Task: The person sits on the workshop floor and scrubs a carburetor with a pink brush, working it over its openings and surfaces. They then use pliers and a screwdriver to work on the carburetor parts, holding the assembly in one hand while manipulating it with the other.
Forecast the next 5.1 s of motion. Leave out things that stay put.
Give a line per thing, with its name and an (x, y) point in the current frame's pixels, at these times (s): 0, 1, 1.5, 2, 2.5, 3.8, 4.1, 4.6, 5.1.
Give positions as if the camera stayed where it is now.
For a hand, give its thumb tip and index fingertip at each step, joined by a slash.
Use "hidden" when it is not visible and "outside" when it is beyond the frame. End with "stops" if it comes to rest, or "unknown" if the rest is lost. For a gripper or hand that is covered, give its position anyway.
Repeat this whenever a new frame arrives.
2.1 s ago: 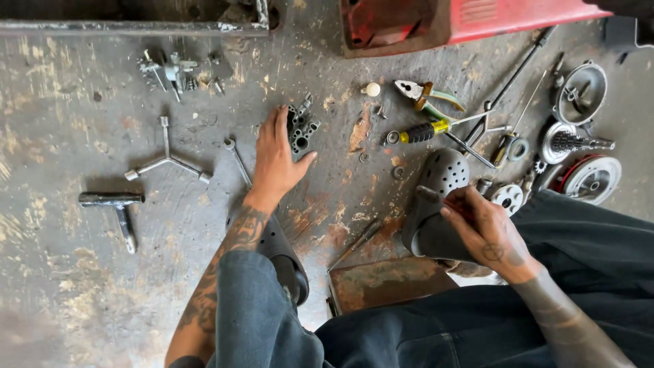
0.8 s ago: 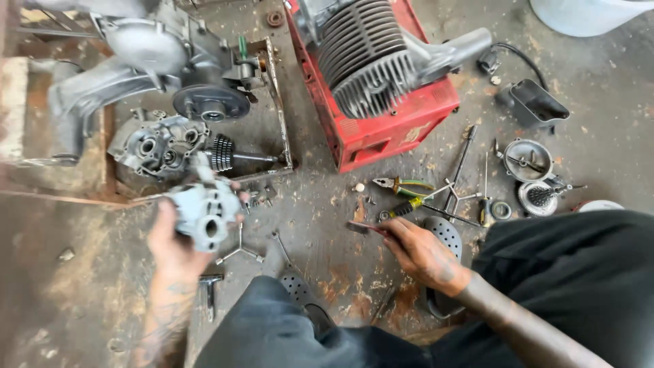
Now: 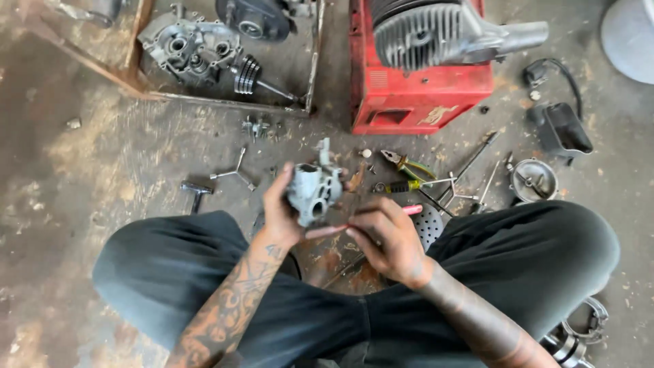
grey metal carburetor body: (315, 190) (326, 188) (328, 189) (332, 192) (335, 187) (329, 197) (318, 187) (337, 183) (345, 188)
pink toothbrush: (364, 222) (387, 183) (376, 189) (373, 199) (394, 181) (396, 177) (390, 175) (371, 193) (381, 184)
left hand: (292, 153)/(323, 157) (308, 165)/(323, 154) (307, 164)/(334, 166) (315, 162)/(342, 157) (341, 196)/(334, 152) (303, 168)/(346, 166) (288, 158)/(339, 157) (317, 164)/(340, 167) (332, 173)/(339, 167)
right hand: (347, 231)/(347, 219) (375, 189)/(379, 184) (365, 196)/(367, 196) (359, 208)/(363, 201) (377, 184)/(380, 179) (380, 180)/(384, 175) (379, 178)/(383, 174) (360, 201)/(363, 196) (370, 193)/(374, 189)

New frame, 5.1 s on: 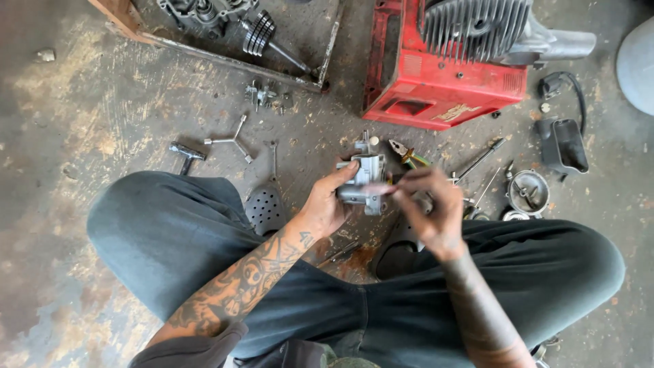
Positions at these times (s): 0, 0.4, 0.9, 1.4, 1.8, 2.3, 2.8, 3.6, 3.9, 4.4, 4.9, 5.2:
grey metal carburetor body: (365, 181) (359, 171) (355, 166) (339, 157) (348, 162) (333, 147) (332, 146) (339, 152) (341, 154) (346, 165) (351, 169) (349, 170)
pink toothbrush: (409, 186) (414, 186) (404, 193) (434, 172) (383, 192) (383, 185) (407, 177) (407, 187) (409, 181) (413, 173) (409, 174) (412, 167)
left hand: (355, 163)/(361, 156) (358, 161)/(349, 145) (356, 152)/(342, 145) (340, 146)/(325, 143) (337, 139)/(344, 149) (329, 135)/(318, 130) (340, 138)/(323, 120) (358, 149)/(340, 130) (358, 148)/(340, 133) (343, 141)/(346, 141) (356, 144)/(354, 144) (353, 144)/(355, 150)
right hand: (394, 193)/(400, 190) (395, 193)/(401, 186) (379, 197)/(382, 196) (425, 168)/(428, 161) (371, 188)/(374, 181) (375, 185)/(376, 179) (396, 175)/(393, 166) (393, 188)/(388, 182) (395, 183)/(392, 177) (400, 172)/(397, 164) stops

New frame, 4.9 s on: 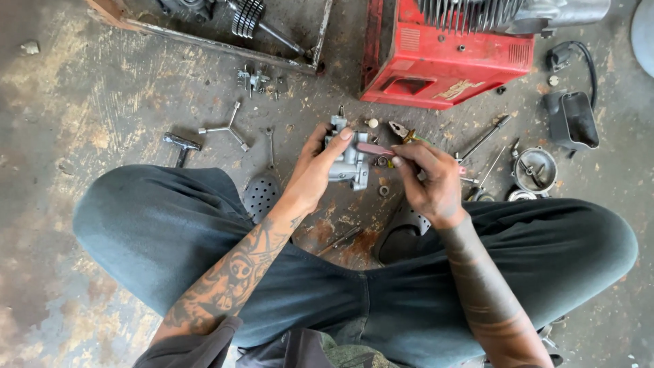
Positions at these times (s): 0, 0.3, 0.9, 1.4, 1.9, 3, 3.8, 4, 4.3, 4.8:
grey metal carburetor body: (348, 156) (346, 157) (343, 156) (344, 156) (346, 162) (340, 167) (339, 172) (341, 170) (344, 175) (341, 171)
pink toothbrush: (409, 159) (412, 152) (414, 159) (414, 160) (415, 160) (404, 174) (414, 172) (411, 171) (429, 163) (440, 159)
left hand: (353, 130)/(352, 130) (349, 130)/(352, 136) (348, 134)/(353, 127) (355, 139)/(357, 123) (332, 139)/(349, 128) (318, 133)/(352, 130) (314, 132)/(358, 133) (312, 137)/(356, 135) (316, 134)/(363, 140) (313, 124)/(364, 141)
right hand: (396, 159)/(391, 150) (399, 155)/(396, 148) (399, 158)/(398, 153) (398, 165)/(396, 157) (400, 165)/(399, 157) (386, 183)/(383, 177) (396, 175)/(394, 168) (395, 178)/(393, 169) (408, 165)/(407, 156) (423, 157)/(420, 149)

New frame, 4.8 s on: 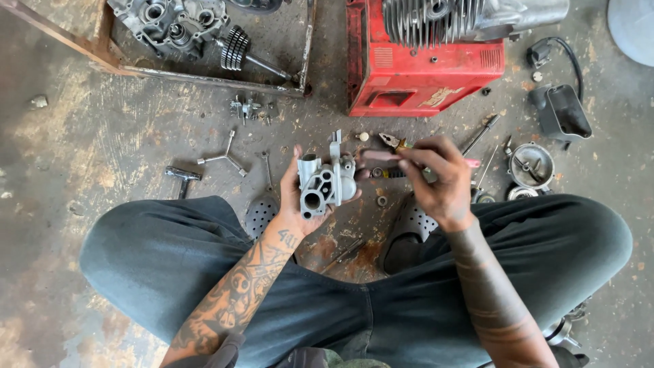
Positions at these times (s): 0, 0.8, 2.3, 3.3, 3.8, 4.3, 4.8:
grey metal carburetor body: (327, 182) (336, 206) (339, 200) (349, 197) (342, 179) (348, 184) (353, 179)
pink toothbrush: (419, 159) (410, 169) (420, 167) (423, 165) (432, 150) (389, 180) (388, 178)
left hand: (294, 141)/(346, 151) (322, 164)/(357, 186) (338, 155)/(361, 169) (367, 224)/(361, 160) (364, 195)/(349, 152) (361, 201)/(358, 162) (375, 206)/(326, 138)
right hand: (402, 160)/(398, 153) (397, 183)/(393, 175) (394, 177)/(393, 166) (406, 174)/(406, 165) (409, 150)/(410, 144) (360, 167)/(365, 154) (365, 173)/(365, 170)

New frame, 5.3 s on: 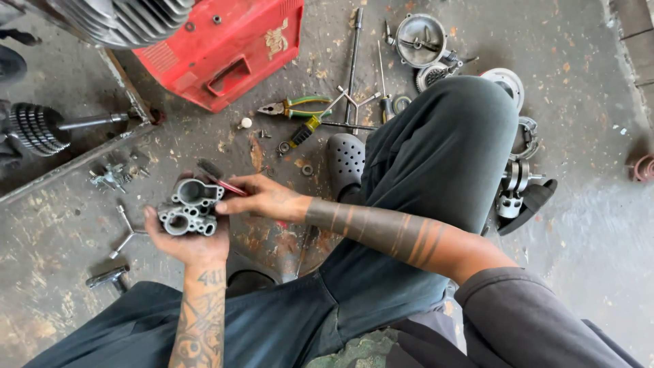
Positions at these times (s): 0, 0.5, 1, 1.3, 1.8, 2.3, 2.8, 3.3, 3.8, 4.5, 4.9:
grey metal carburetor body: (192, 208) (118, 213) (123, 230) (112, 226) (95, 231) (39, 269) (5, 300) (43, 258) (54, 249) (54, 253) (77, 244)
pink toothbrush: (243, 193) (282, 193) (278, 198) (272, 200) stops
yellow and black screwdriver: (314, 122) (314, 122) (314, 122) (314, 122) (308, 120) (269, 116) (193, 211) (166, 298) (183, 289) (185, 285) (190, 299)
left hand: (145, 209)/(176, 180) (59, 234)/(99, 182) (74, 248)/(108, 202) (60, 243)/(98, 197) (31, 244)/(79, 194) outside/(7, 228) outside outside/(12, 223) outside/(23, 213) outside/(19, 215) outside/(45, 204)
right hand: (217, 208)/(216, 201) (283, 202)/(277, 195) (283, 196)/(274, 190) (295, 148)/(296, 138) (307, 134)/(301, 130) (284, 110)/(292, 94) (279, 165)/(261, 150) (238, 246)/(201, 222) (244, 242)/(210, 220) (246, 239)/(213, 221) (238, 248)/(218, 240)

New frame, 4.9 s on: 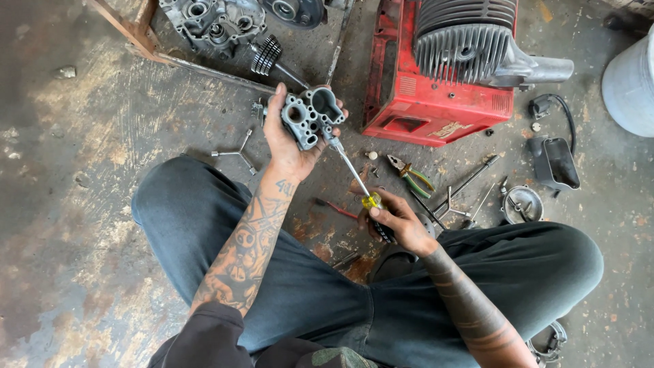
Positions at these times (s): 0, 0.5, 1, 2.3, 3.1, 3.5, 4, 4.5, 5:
grey metal carburetor body: (312, 118) (310, 118) (315, 119) (323, 125) stops
yellow and black screwdriver: (371, 201) (371, 198) (376, 196) (383, 194) (381, 192) (381, 192) (384, 194) (388, 196) (390, 193)
left hand: (276, 83)/(325, 85) (273, 89)/(322, 88) (280, 90)/(327, 89) (293, 95)/(329, 93) (293, 95)/(328, 92) (292, 96)/(325, 94) (294, 95)/(328, 94) stops
right hand: (372, 208)/(355, 193) (368, 208)/(362, 193) (376, 194)/(378, 193) (366, 206)/(385, 193) (375, 202)/(380, 197) (366, 206)/(383, 188) (369, 207)/(383, 193) (371, 211)/(388, 192) (372, 204)/(392, 186)

